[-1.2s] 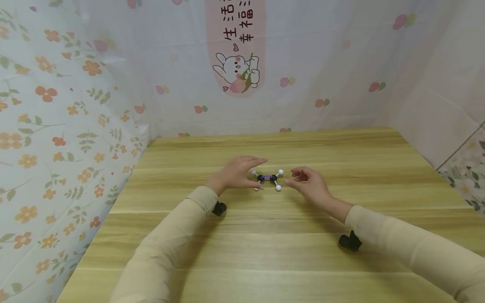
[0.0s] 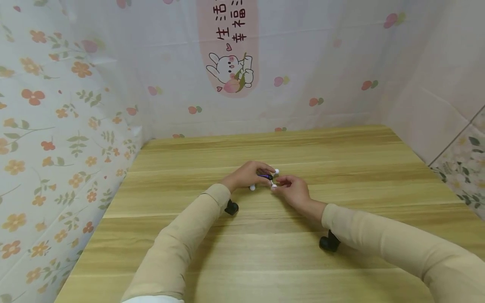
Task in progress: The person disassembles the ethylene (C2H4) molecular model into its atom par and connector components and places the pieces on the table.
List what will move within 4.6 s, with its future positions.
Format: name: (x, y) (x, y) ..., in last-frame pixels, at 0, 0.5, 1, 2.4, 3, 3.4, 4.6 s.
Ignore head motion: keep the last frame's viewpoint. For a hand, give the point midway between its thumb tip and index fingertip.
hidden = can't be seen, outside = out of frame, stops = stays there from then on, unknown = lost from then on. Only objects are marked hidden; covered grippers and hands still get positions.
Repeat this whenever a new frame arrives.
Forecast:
ball-and-stick molecule model: (264, 177) (264, 177) (263, 176) (259, 182) (259, 182) (259, 182) (245, 179)
white atom ball: (274, 187) (274, 189) (275, 184) (276, 174) (277, 171) (276, 171) (323, 151)
white atom ball: (277, 172) (276, 173) (274, 170) (262, 160) (260, 159) (259, 160) (243, 157)
short white connector stick: (272, 183) (272, 184) (272, 180) (270, 172) (270, 171) (270, 171) (253, 167)
left hand: (277, 178) (275, 179) (274, 177) (273, 172) (272, 172) (272, 172) (255, 166)
right hand: (277, 186) (277, 186) (277, 184) (278, 172) (277, 171) (277, 171) (325, 150)

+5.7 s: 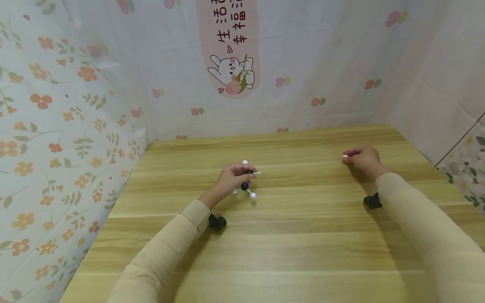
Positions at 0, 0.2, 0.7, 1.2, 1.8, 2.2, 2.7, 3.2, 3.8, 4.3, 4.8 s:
ball-and-stick molecule model: (246, 183) (246, 183) (247, 183) (249, 184) (253, 186) (254, 188) (257, 189) (259, 189) (259, 189) (244, 183) (245, 186)
white atom ball: (245, 162) (245, 162) (246, 162) (247, 163) (249, 164) (253, 165) (254, 168) (255, 167) (256, 167) (240, 162) (246, 164)
short white connector stick: (257, 173) (258, 172) (259, 172) (260, 173) (262, 175) (265, 177) (268, 177) (270, 178) (270, 178) (289, 164) (294, 161)
short white connector stick: hidden hidden hidden hidden hidden hidden (257, 173) (258, 172) (260, 172) (243, 167) (248, 170)
left hand: (257, 174) (258, 174) (259, 174) (259, 173) (261, 176) (260, 176) (263, 173) (266, 177) (267, 179) (252, 172) (255, 175)
right hand: (347, 156) (347, 157) (347, 157) (344, 153) (302, 163) (284, 173) (278, 176) (274, 177) (273, 178) (292, 164) (299, 161)

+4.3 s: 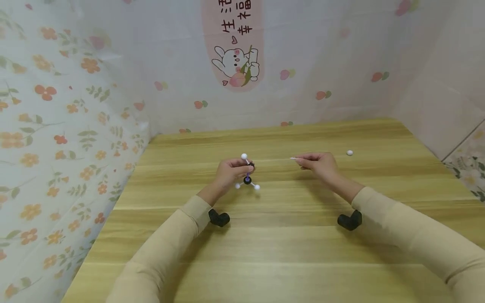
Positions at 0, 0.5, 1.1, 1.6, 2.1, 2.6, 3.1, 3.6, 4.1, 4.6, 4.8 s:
ball-and-stick molecule model: (248, 178) (249, 180) (247, 180) (247, 180) (248, 182) (247, 182) (249, 184) (250, 184) (250, 186) stops
white atom ball: (244, 157) (250, 158) (250, 158) (253, 161) (256, 162) (259, 165) (262, 168) (266, 171) (269, 174) (272, 175) (273, 175)
short white connector stick: (247, 162) (252, 164) (251, 164) (254, 166) (256, 167) (258, 170) (260, 172) (262, 173) (264, 175) stops
left hand: (257, 166) (259, 169) (258, 167) (257, 167) (258, 168) (260, 170) (263, 172) (265, 174) (266, 176) (270, 178) (270, 178)
right hand: (297, 158) (303, 156) (300, 152) (300, 151) (296, 153) (297, 156) (297, 156) (291, 156) (283, 164) (275, 175) (275, 176)

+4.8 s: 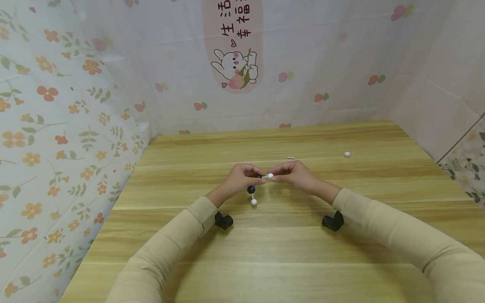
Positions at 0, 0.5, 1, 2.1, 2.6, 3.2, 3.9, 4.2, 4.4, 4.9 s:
white atom ball: (271, 176) (272, 176) (274, 177) (315, 157) (352, 148) (361, 156) stops
right hand: (273, 176) (273, 177) (275, 178) (318, 157) (353, 147) (363, 155) (361, 157) (362, 155) (360, 153) (324, 158)

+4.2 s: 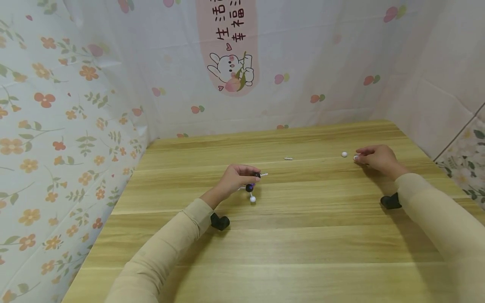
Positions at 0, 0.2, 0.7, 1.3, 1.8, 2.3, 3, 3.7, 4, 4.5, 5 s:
short white connector stick: (264, 175) (265, 175) (266, 175) (269, 177) (269, 178) (285, 167) (287, 159) (289, 164) stops
right hand: (359, 155) (356, 153) (321, 158) (280, 175) (274, 180) (291, 168) (294, 160) stops

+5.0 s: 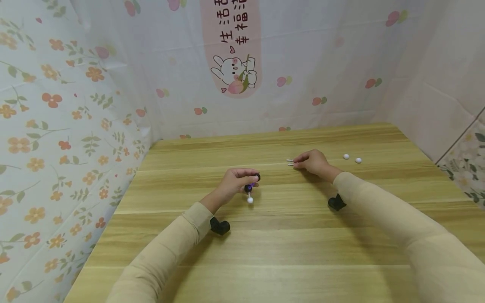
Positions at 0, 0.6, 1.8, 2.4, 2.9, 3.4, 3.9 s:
ball-and-stick molecule model: (249, 187) (251, 186) (257, 181) (258, 181) stops
right hand: (297, 164) (292, 164) (273, 179) stops

